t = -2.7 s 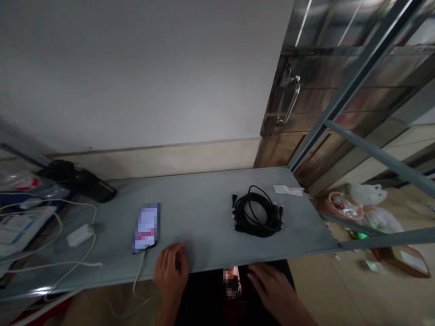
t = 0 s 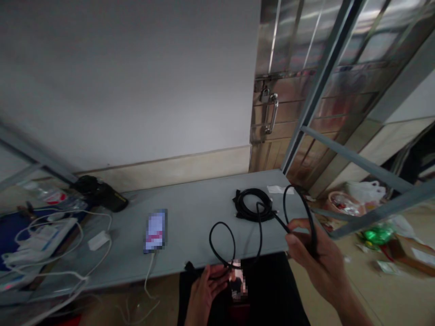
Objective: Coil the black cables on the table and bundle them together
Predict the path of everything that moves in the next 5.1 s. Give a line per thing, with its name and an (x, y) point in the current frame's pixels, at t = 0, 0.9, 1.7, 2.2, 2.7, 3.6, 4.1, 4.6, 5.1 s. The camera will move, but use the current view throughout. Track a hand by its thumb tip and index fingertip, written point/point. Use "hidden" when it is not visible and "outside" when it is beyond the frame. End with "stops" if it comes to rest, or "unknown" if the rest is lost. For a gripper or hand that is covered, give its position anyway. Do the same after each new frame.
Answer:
black cable: (257, 244) (251, 237) (232, 244) (220, 229) (205, 225) (198, 216) stops
left hand: (209, 265)/(219, 271) (168, 246)/(179, 246) (221, 234)/(232, 237) (208, 231)/(214, 235) (193, 229)/(179, 220) (202, 236)/(201, 230) (198, 236)/(198, 231) stops

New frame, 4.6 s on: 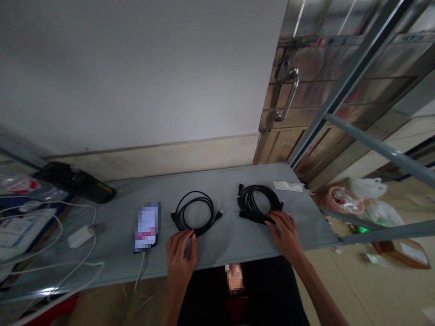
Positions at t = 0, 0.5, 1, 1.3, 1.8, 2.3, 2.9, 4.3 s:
black cable: hidden hidden hidden hidden (265, 197) (281, 204) (243, 247) (260, 258)
left hand: (194, 238)/(195, 233) (194, 238)/(195, 233) (193, 237)/(195, 233) (193, 237)/(195, 233) (193, 238)/(195, 234) (194, 240)/(197, 235) (231, 267)/(236, 258) (207, 263)/(210, 243)
right hand: (268, 223)/(266, 216) (267, 223)/(266, 217) (266, 223)/(266, 217) (266, 222)/(266, 217) (268, 197)/(271, 198) (295, 199)/(296, 212) (241, 271)/(238, 272) (326, 282)/(304, 270)

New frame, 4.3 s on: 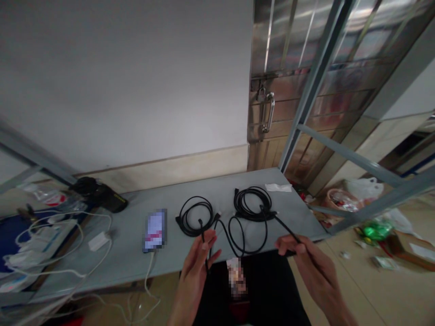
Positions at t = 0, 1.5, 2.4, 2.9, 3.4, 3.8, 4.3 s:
black cable: (246, 239) (207, 220) (196, 217) stops
black cable: (254, 204) (254, 204) (254, 204) (254, 204) (254, 204) (262, 203) (294, 183)
left hand: (205, 245)/(208, 234) (197, 224)/(196, 220) (182, 234)/(178, 230) (183, 235)/(181, 231) (183, 235)/(182, 231) (183, 235)/(182, 231) (193, 241)/(192, 236)
right hand: (294, 250)/(280, 245) (218, 238)/(217, 240) (254, 219)/(255, 211) (256, 218)/(256, 216) (256, 218)/(256, 217) (264, 208)/(265, 215) (314, 191)/(312, 209)

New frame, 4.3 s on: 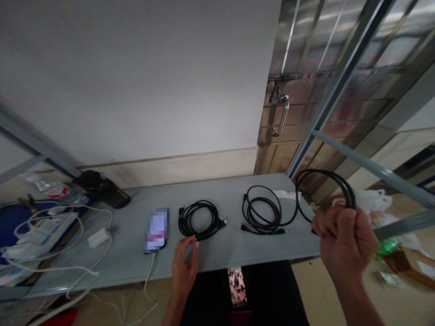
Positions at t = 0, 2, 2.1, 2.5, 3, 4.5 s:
black cable: (316, 195) (270, 258) (264, 256) (271, 261) (252, 251) (246, 298)
right hand: (345, 207)/(338, 226) (383, 252)/(360, 246) (400, 255)/(377, 251) (408, 259)/(384, 255) (307, 253)/(289, 253) (259, 285)/(258, 316)

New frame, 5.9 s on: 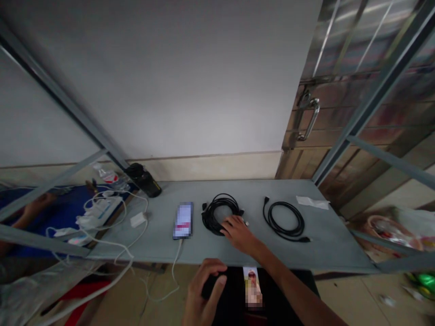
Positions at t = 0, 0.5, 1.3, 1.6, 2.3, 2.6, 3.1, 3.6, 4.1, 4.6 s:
black cable: (285, 219) (288, 219) (298, 217) (297, 218) (283, 244) (270, 249) (279, 253) (279, 251) (279, 252) (298, 258)
left hand: (223, 277)/(226, 273) (241, 259)/(244, 263) (226, 230)/(223, 224) (225, 228)/(224, 224) (257, 263)/(261, 267) (270, 254)/(271, 262) (208, 235)/(213, 236) (178, 230)/(184, 229) (181, 235)/(186, 233) (246, 249)/(250, 245)
right hand: (222, 231)/(221, 229) (282, 235)/(288, 232) (287, 230)/(290, 232) (285, 233)/(289, 233) (291, 261)/(281, 261) (281, 269)/(263, 260) (357, 256)/(345, 263) outside/(425, 273) outside/(429, 275) (384, 255)/(357, 251)

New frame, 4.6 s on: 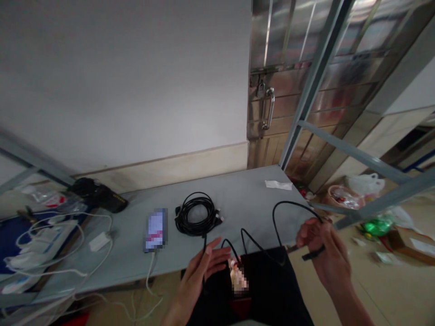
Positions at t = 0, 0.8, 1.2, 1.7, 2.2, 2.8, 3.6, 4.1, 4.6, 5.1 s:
black cable: (258, 244) (238, 239) (225, 227) (200, 211) (199, 215) (208, 214) (249, 206) stops
left hand: (211, 248)/(221, 241) (233, 221)/(238, 216) (211, 212)/(216, 207) (192, 208)/(185, 201) (187, 216)/(183, 206) (183, 215)/(183, 208) (192, 230)/(190, 225) (199, 231)/(197, 226) (195, 231)/(192, 228) (199, 229)/(196, 224)
right hand: (323, 224)/(307, 226) (245, 238)/(235, 239) (222, 237)/(222, 237) (210, 220)/(210, 221) (208, 224)/(203, 217) (205, 237)/(209, 226) (254, 227)/(261, 203) (258, 216)/(265, 197) (254, 223)/(260, 200) (253, 229)/(258, 202)

